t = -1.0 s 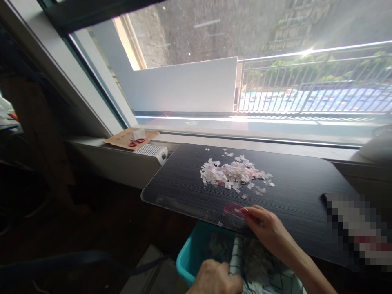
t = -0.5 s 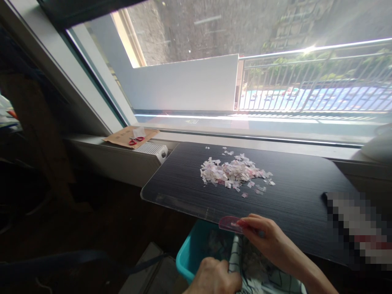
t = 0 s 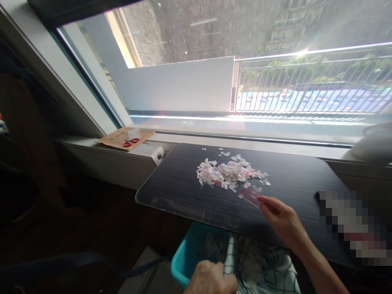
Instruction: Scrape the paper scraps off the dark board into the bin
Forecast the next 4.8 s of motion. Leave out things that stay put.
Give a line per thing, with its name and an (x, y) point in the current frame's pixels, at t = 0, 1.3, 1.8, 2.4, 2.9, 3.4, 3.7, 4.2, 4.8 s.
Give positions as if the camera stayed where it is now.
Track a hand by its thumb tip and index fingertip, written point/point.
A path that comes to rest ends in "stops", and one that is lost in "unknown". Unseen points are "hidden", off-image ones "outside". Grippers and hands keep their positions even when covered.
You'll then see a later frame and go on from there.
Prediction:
pink transparent plastic scraper: (250, 195) (249, 201) (260, 204) (271, 211) (271, 211) (271, 211) (268, 209) (261, 204) (246, 209)
teal bin with checked liner: (222, 260) (222, 261) (221, 260) (218, 259) (219, 259) (219, 259) (219, 260) (216, 260) (211, 259)
small white paper scrap: (241, 196) (232, 203) (232, 203) (232, 202) (236, 199) (230, 201) stops
small pinkish paper scrap: hidden hidden hidden hidden hidden hidden (236, 199) (236, 199) (236, 213)
left hand: (228, 292)/(223, 288) (230, 292)/(223, 292) outside/(222, 293) outside/(220, 292) outside outside/(220, 293) stops
right hand: (258, 205)/(253, 202) (257, 206)/(253, 204) (263, 204)/(260, 197) (236, 202)/(234, 206) (238, 201)/(238, 204) (242, 201)/(234, 199) (251, 203)/(245, 199) (266, 209)/(270, 202) (253, 208)/(250, 208)

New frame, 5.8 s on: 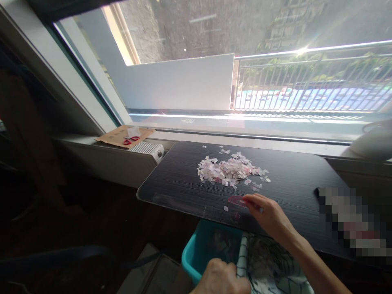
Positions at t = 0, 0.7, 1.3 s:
pink transparent plastic scraper: (239, 201) (243, 220) (244, 227)
small white paper scrap: (226, 208) (223, 222) (223, 222)
small pinkish paper scrap: (237, 216) (235, 222) (232, 229)
right hand: (246, 204)/(241, 204) (254, 221)/(247, 222) (256, 228)/(249, 229)

